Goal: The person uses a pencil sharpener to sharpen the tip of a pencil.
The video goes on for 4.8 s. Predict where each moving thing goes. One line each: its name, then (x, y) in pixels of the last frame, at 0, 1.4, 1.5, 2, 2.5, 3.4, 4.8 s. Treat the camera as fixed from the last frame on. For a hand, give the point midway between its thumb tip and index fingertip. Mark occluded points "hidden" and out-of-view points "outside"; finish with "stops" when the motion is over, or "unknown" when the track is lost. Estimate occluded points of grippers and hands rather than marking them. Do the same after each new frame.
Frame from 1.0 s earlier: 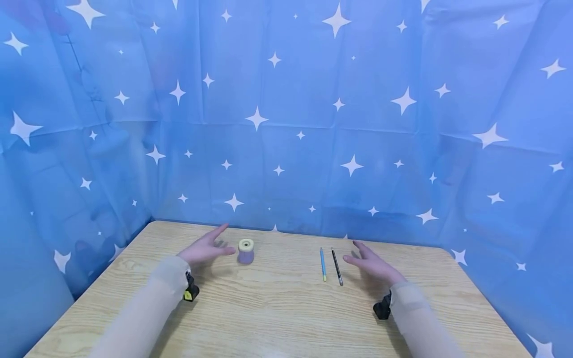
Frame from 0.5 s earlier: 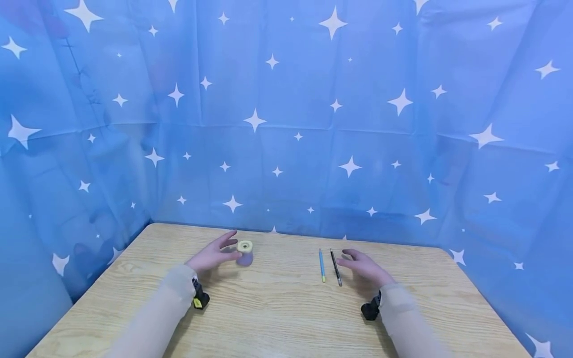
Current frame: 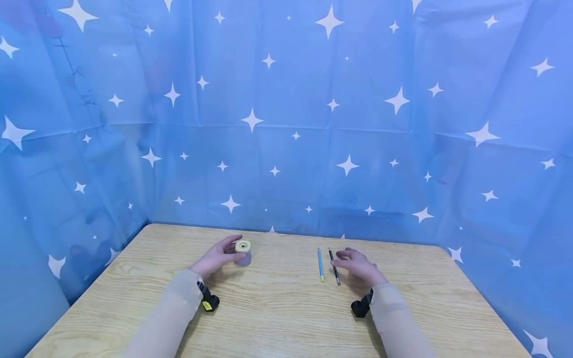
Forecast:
purple and yellow pencil sharpener: (243, 253) (245, 255) (244, 254) (245, 255) (244, 253) (258, 221) (266, 227)
black pencil: (334, 266) (337, 262) (335, 262) (342, 256) (343, 242) (326, 227) (311, 229)
left hand: (249, 246) (255, 254) (255, 254) (254, 254) (254, 254) (268, 224) (276, 229)
right hand: (342, 258) (351, 268) (352, 269) (355, 262) (358, 244) (340, 227) (326, 229)

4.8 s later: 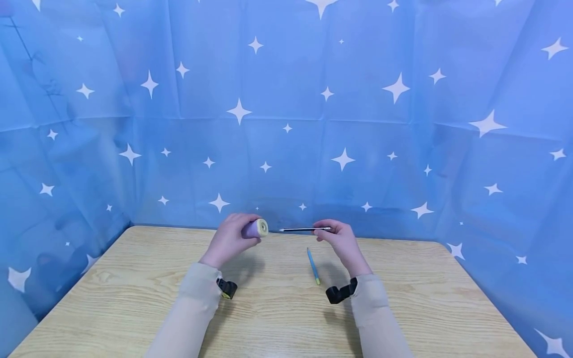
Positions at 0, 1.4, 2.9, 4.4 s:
black pencil: (305, 230) (301, 229) (294, 233) (292, 231)
left hand: (267, 230) (274, 233) (278, 235) (277, 229)
right hand: (321, 229) (316, 228) (308, 232) (312, 231)

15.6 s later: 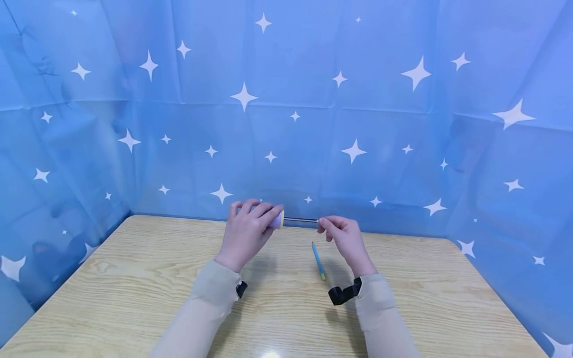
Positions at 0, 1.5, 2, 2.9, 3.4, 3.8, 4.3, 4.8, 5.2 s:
right hand: (325, 222) (332, 213) (328, 218) (326, 221) (328, 222) (331, 223) (335, 225) (327, 216) (325, 218)

